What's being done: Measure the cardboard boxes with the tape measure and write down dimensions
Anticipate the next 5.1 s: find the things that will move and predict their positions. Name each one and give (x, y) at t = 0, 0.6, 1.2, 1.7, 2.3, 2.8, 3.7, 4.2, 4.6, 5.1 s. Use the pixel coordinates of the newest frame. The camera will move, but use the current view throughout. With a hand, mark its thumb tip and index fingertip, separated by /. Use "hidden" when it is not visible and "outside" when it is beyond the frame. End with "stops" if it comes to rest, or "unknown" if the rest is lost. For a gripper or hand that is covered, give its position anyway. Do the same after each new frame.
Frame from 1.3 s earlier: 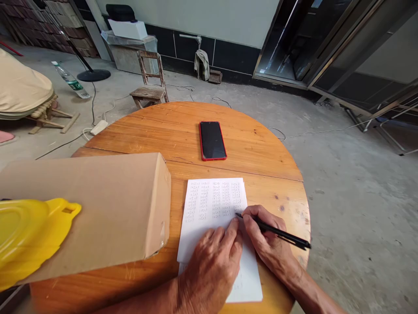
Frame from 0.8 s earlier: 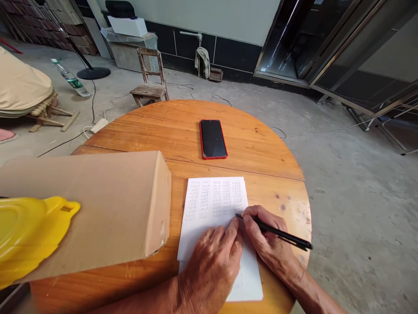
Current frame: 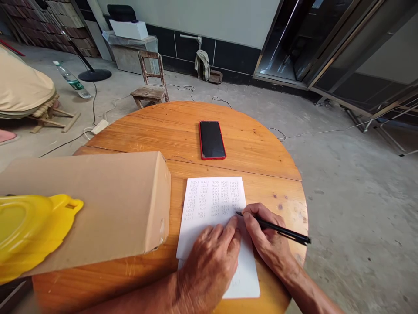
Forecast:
black pen: (274, 227) (272, 227) (281, 229) (278, 225) (274, 225) (274, 226) (276, 226) (283, 226) (280, 225) (279, 224)

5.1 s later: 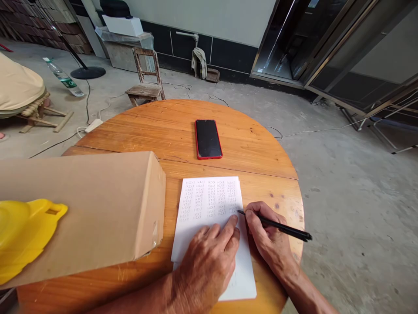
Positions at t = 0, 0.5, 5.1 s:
black pen: (276, 224) (275, 225) (243, 234)
left hand: (228, 246)/(239, 233) (227, 247)/(239, 233) (196, 280)/(203, 252)
right hand: (249, 211)/(248, 220) (250, 212)/(249, 223) (278, 256)/(266, 251)

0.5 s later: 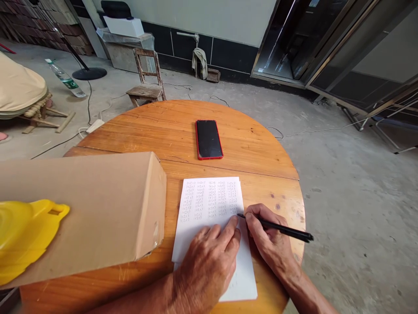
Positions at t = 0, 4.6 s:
black pen: (276, 226) (243, 234)
left hand: (228, 247)/(239, 233) (196, 281)/(203, 252)
right hand: (250, 212)/(250, 223) (278, 257)/(267, 251)

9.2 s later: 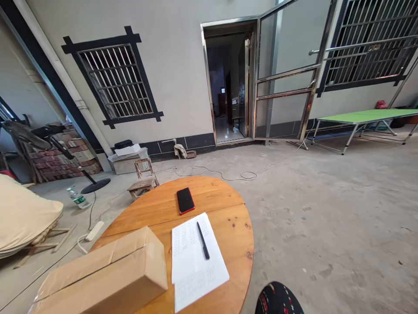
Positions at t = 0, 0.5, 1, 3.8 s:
brown cardboard box: (104, 277) (104, 277) (104, 277) (113, 269)

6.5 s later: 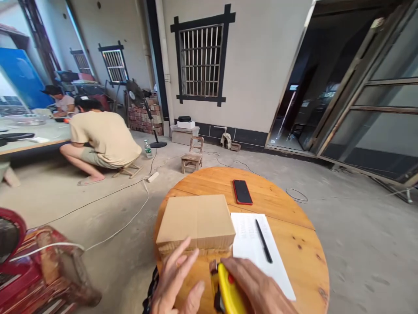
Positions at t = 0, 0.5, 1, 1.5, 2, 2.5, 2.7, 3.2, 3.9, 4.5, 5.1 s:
black pen: (264, 241) (261, 236) (259, 233) (349, 305) (296, 263) (291, 273) (319, 284) (279, 253) (256, 241) stops
yellow tape measure: (229, 290) (185, 197) stops
left hand: (196, 280)/(199, 257) (176, 242)/(178, 228) (177, 239)/(170, 219) (236, 285)/(245, 267) (244, 294)/(251, 274) unknown
right hand: outside/(215, 266) (203, 221)/(197, 204) (263, 243)/(260, 233) (344, 313)/(333, 292) (297, 268)/(283, 256) (291, 273)/(276, 260) (306, 284)/(296, 271) (262, 246)/(259, 246) (239, 236)/(237, 241) stops

